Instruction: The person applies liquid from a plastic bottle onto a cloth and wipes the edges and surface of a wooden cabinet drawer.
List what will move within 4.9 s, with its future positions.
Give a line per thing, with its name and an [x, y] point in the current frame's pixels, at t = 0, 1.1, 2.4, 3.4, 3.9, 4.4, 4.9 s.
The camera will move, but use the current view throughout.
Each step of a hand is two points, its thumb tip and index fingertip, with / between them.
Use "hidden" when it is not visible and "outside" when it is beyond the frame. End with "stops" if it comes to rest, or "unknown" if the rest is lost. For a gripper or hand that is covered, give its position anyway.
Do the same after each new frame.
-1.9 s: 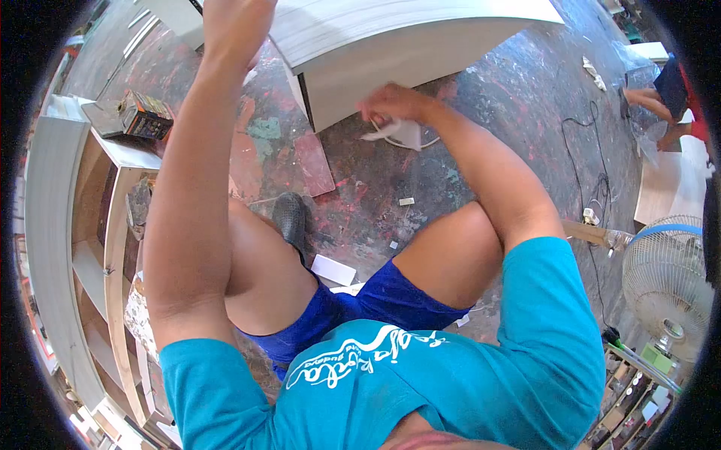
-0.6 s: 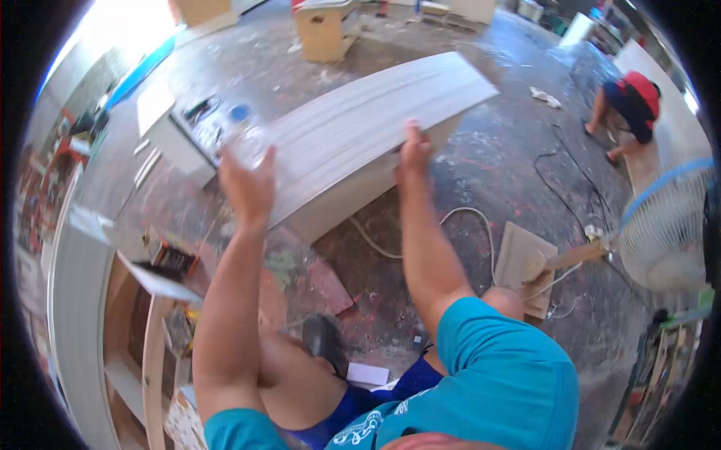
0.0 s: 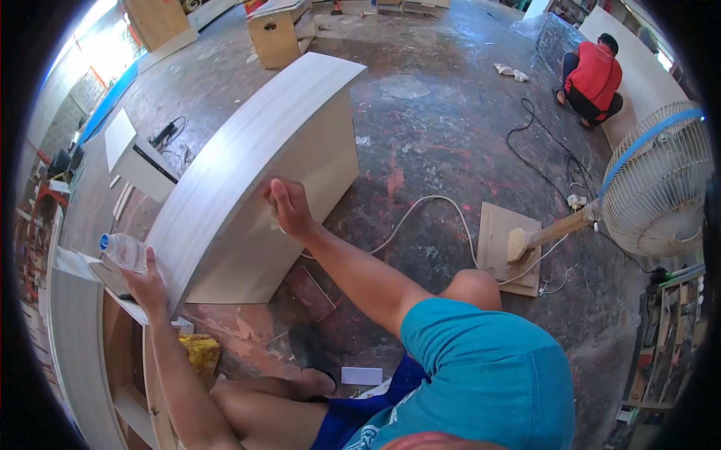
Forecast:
clear plastic bottle with blue and white cap: [126, 252] [116, 295] [177, 206] [257, 176] [275, 225] [236, 230] [254, 225]
small white cloth: [274, 209] [400, 189] [358, 258] [395, 174] [379, 152] [330, 183] [333, 195]
wooden drawer with long white front: [259, 180] [248, 202] [323, 159] [345, 149] stops
white power cable: [428, 198] [426, 170] [449, 171] stops
left hand: [147, 248]/[120, 249] [138, 285]/[117, 284] [209, 206]/[183, 199] [320, 219]/[288, 189] [334, 280]/[283, 225] [290, 282]/[239, 252] [308, 286]/[252, 235]
right hand: [269, 185]/[272, 202] [416, 179]/[420, 181] [319, 202]/[323, 213] [399, 138]/[400, 123] [374, 141]/[371, 120] [322, 147]/[311, 123] [323, 165]/[304, 142]

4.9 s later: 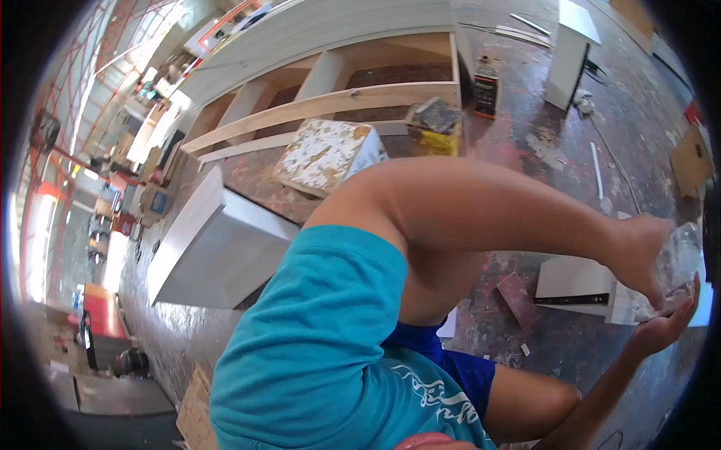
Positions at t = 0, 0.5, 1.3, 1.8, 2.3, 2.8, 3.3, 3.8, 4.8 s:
clear plastic bottle with blue and white cap: [678, 259] [661, 245] [659, 259] [656, 282] [650, 289] [650, 281] [649, 279] stops
small white cloth: [669, 304] [659, 303] [660, 315] [654, 340] [645, 346] [648, 337] [647, 328] [643, 325] [638, 328]
left hand: [651, 307]/[660, 246] [649, 263]/[671, 221] [643, 242]/[676, 254] [643, 252]/[675, 274] [638, 261]/[669, 279] [638, 256]/[668, 271] [637, 256]/[666, 268] stops
right hand: [689, 297]/[694, 275] [662, 303]/[668, 297] [656, 312]/[665, 311] [653, 335]/[658, 336] [644, 338]/[649, 339] [648, 329]/[650, 330] [649, 321]/[647, 324] stops

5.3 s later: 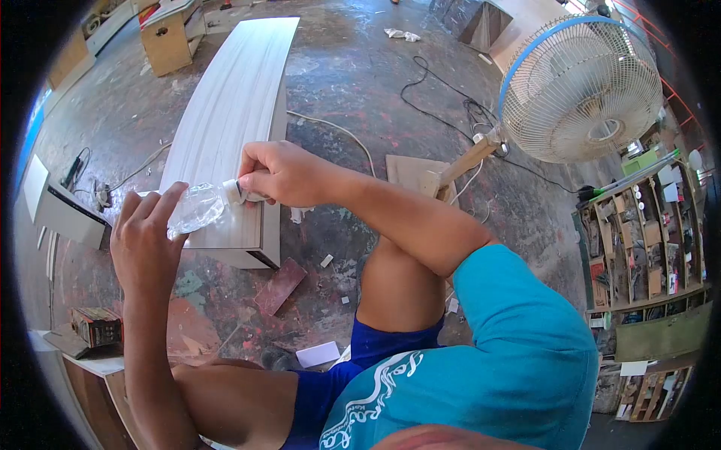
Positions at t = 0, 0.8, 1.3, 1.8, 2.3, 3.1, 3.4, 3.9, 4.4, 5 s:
clear plastic bottle with blue and white cap: [198, 207] [198, 208] [183, 195] [163, 194] stops
small white cloth: [257, 195] [255, 195] [257, 167] [262, 207] [261, 171] [261, 184] [260, 193] [257, 201] [257, 243] [261, 183]
left hand: [174, 232]/[177, 183] [176, 235]/[177, 184] [196, 219]/[161, 182] [198, 202]/[152, 182] [202, 210]/[166, 179] [203, 214]/[175, 196] [206, 216]/[171, 190] [207, 217]/[171, 188] [204, 219]/[168, 181] [206, 231]/[157, 182]
right hand: [244, 182]/[249, 181] [244, 184]/[249, 183] [246, 144]/[248, 150] [260, 209]/[263, 198] [270, 191]/[275, 183] [269, 199]/[278, 193] [264, 202]/[277, 190] [263, 212]/[270, 203] [270, 241]/[278, 232] [267, 196]/[278, 191]

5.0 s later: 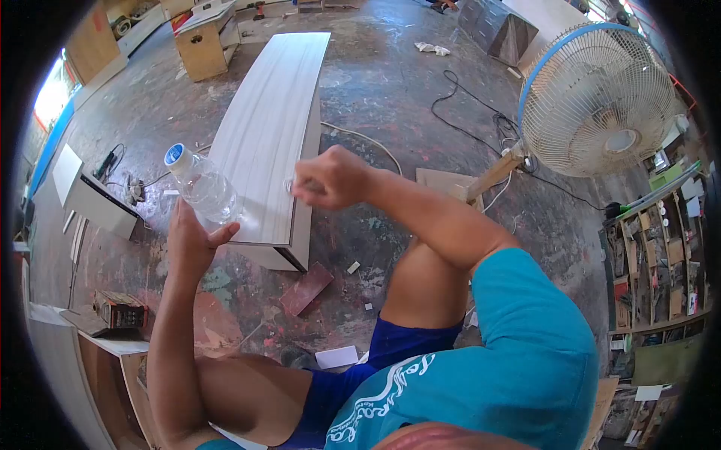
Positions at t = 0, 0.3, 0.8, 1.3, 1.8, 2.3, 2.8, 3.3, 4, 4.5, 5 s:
clear plastic bottle with blue and white cap: [204, 187] [149, 256] stops
small white cloth: [294, 187] [291, 198] [297, 192] [252, 231] [240, 223] [252, 220] [260, 190] [264, 186] [257, 198] [258, 206] [265, 183]
wooden drawer with long white front: [270, 137] [270, 137] [266, 156] [242, 177] [236, 192] [239, 201] [241, 204] [241, 205] [246, 196] [227, 209] [225, 203]
left hand: [240, 227]/[197, 179] [235, 232]/[197, 185] [196, 197]/[204, 189] [173, 218]/[182, 216] [159, 242]/[166, 239] [153, 256]/[154, 240] [148, 264]/[149, 247] [150, 264]/[152, 247] [151, 272]/[149, 265] [155, 256]/[156, 244] [152, 258]/[155, 251]
right hand: [299, 199]/[309, 194] [299, 208]/[308, 200] [294, 199]/[303, 194] [257, 237]/[265, 233] [241, 226]/[255, 220] [259, 224]/[264, 214] [259, 190]/[270, 183] [263, 192]/[276, 184] [256, 203]/[266, 207] [254, 214]/[271, 210] [259, 183]/[284, 191]

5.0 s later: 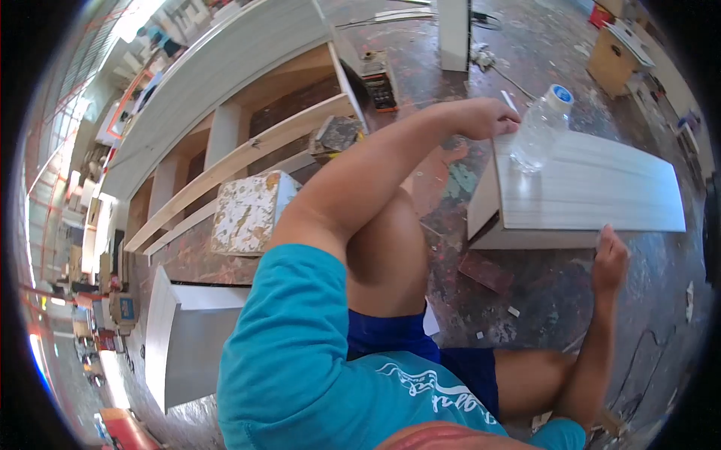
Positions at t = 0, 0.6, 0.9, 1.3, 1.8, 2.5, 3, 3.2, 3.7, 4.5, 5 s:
small white cloth: [607, 229] [617, 231] [614, 229] [608, 235] [626, 229] [573, 229] [577, 227] [600, 230] [593, 227] [577, 234] [584, 232]
wooden drawer with long white front: [575, 189] [590, 200] [592, 201] [592, 199] [583, 198] [565, 202] [557, 202] [551, 203] [546, 201] stops
left hand: [512, 127]/[513, 125] [489, 120]/[502, 119] [493, 119]/[504, 115] [493, 120]/[505, 114] [484, 120]/[495, 117] [507, 122]/[504, 122] [504, 120]/[503, 118] [502, 119]/[502, 116] [501, 119]/[505, 111] stops
right hand: [609, 226]/[603, 248] [619, 230]/[608, 242] [616, 228]/[605, 247] [610, 231]/[597, 256] [629, 227]/[617, 240] [582, 228]/[576, 245] [576, 228]/[573, 249] [601, 226]/[593, 248] [591, 228]/[585, 246] [580, 235]/[573, 251] [587, 230]/[576, 246]

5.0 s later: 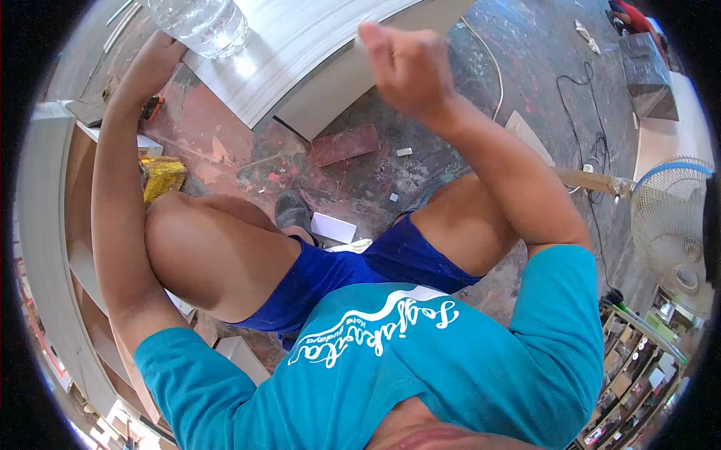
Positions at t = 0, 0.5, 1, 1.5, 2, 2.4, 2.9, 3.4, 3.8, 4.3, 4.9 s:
small white cloth: [364, 34] [348, 30] [334, 49] [335, 57] [382, 21] [400, 14] [391, 19] [387, 20] [413, 5] [404, 15] [401, 14]
wooden drawer with long white front: [315, 43] [309, 46] [310, 47] [315, 40] [315, 40] [324, 33] [347, 24] [372, 12] [373, 8] [373, 8] outside
left hand: [188, 32]/[194, 20] [195, 30]/[206, 9] [192, 33]/[201, 19] [190, 33]/[195, 20] [190, 36]/[196, 17] [191, 35]/[198, 15] [180, 45]/[187, 27] [180, 47]/[188, 30] [181, 45]/[190, 26] [181, 44]/[189, 26] [188, 37]/[201, 21]
right hand: [360, 29]/[373, 56] [341, 36]/[364, 63] [322, 58]/[354, 84] [330, 65]/[360, 83] [381, 23]/[392, 48] [397, 14]/[404, 42] [390, 23]/[401, 52] [382, 27]/[406, 54] [411, 8]/[428, 37] [394, 26]/[418, 49] [398, 19]/[421, 43]

